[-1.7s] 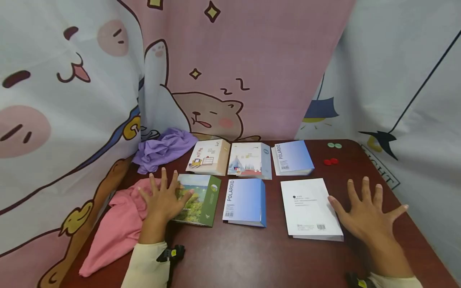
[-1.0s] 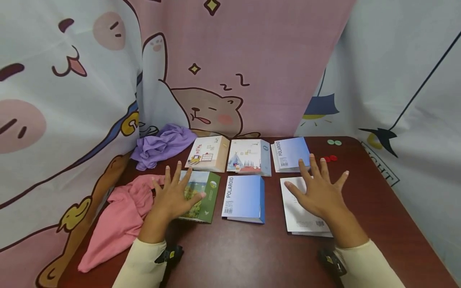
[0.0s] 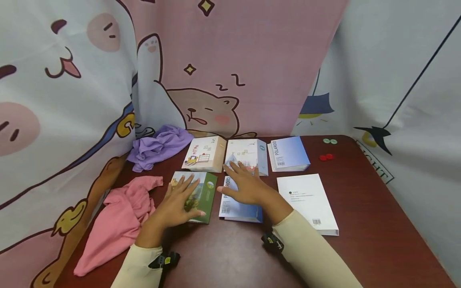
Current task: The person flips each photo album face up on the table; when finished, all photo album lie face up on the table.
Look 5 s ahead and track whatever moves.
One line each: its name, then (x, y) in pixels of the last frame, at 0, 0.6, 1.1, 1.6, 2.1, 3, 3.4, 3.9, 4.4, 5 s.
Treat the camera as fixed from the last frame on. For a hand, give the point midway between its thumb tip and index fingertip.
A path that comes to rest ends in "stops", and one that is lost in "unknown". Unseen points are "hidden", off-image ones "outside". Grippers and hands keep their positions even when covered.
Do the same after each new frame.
green landscape photo album: (192, 197) (192, 197) (192, 197) (189, 198) (194, 195) (196, 187) (195, 189) (189, 190) (189, 194) (191, 197)
left hand: (206, 196) (208, 204) (209, 210) (209, 210) (209, 207) (200, 193) (195, 189) (185, 190) (184, 198) (187, 199)
right hand: (225, 177) (217, 181) (215, 185) (214, 186) (218, 185) (207, 175) (199, 177) (199, 188) (201, 195) (203, 198)

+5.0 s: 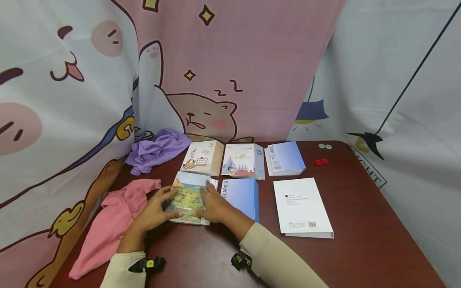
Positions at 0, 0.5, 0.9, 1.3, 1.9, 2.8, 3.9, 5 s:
left hand: (185, 201) (187, 201) (212, 200) (237, 199) (252, 209) (253, 211) (255, 202) (246, 201)
right hand: (201, 200) (213, 190) (236, 184) (254, 184) (257, 186) (258, 188) (260, 179) (256, 193)

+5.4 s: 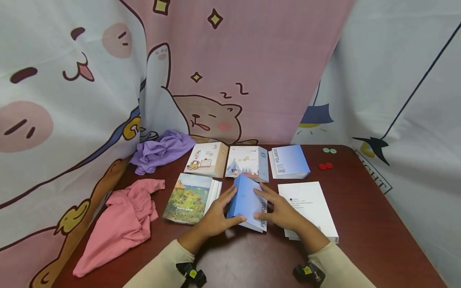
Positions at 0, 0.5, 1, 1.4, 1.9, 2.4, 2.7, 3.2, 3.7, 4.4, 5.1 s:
white photo album: (308, 210) (308, 210) (308, 210) (308, 210) (308, 210) (308, 210) (308, 210) (308, 210) (307, 212) (310, 208) (318, 203)
left hand: (246, 202) (245, 206) (244, 205) (260, 203) (289, 210) (313, 218) (319, 225) (319, 229) (320, 228) (321, 224) (321, 212)
right hand: (259, 203) (259, 204) (262, 203) (283, 194) (311, 188) (322, 186) (324, 188) (323, 189) (323, 190) (327, 185) (335, 176)

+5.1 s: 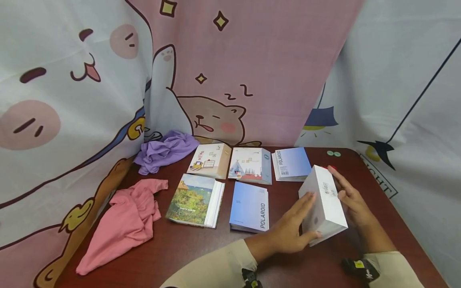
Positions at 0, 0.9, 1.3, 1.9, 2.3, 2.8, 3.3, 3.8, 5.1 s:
white photo album: (322, 206) (311, 210) (309, 214) stops
left hand: (325, 216) (327, 218) (314, 216) (304, 222) (301, 218) (273, 188) (237, 164) (226, 165) (226, 169)
right hand: (340, 179) (320, 192) (316, 199) (314, 202) (313, 202) (306, 192) (279, 177) (260, 171) (232, 171)

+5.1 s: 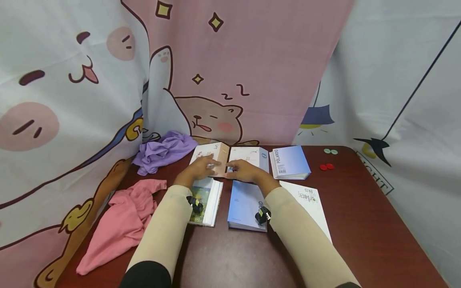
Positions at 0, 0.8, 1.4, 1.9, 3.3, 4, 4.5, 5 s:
cartoon photo album with peach spine: (210, 159) (215, 152) (213, 150) (212, 151) (209, 160) stops
left hand: (224, 169) (221, 155) (216, 149) (212, 150) (208, 160) (239, 162) (250, 167) (251, 170)
right hand: (230, 170) (224, 158) (220, 158) (217, 167) (230, 165) (255, 161) (262, 165) (263, 164)

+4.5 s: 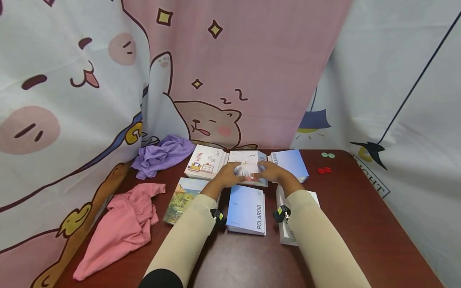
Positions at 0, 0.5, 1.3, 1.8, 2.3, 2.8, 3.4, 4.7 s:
cartoon photo album with light blue spine: (246, 167) (247, 167) (250, 159) (249, 155) (249, 156) (245, 161) (246, 166) (243, 166)
left hand: (249, 170) (249, 173) (257, 167) (257, 159) (255, 156) (244, 156) (242, 167) (274, 166)
right hand: (260, 168) (261, 167) (265, 152) (263, 148) (256, 156) (254, 166) (256, 170) (296, 160)

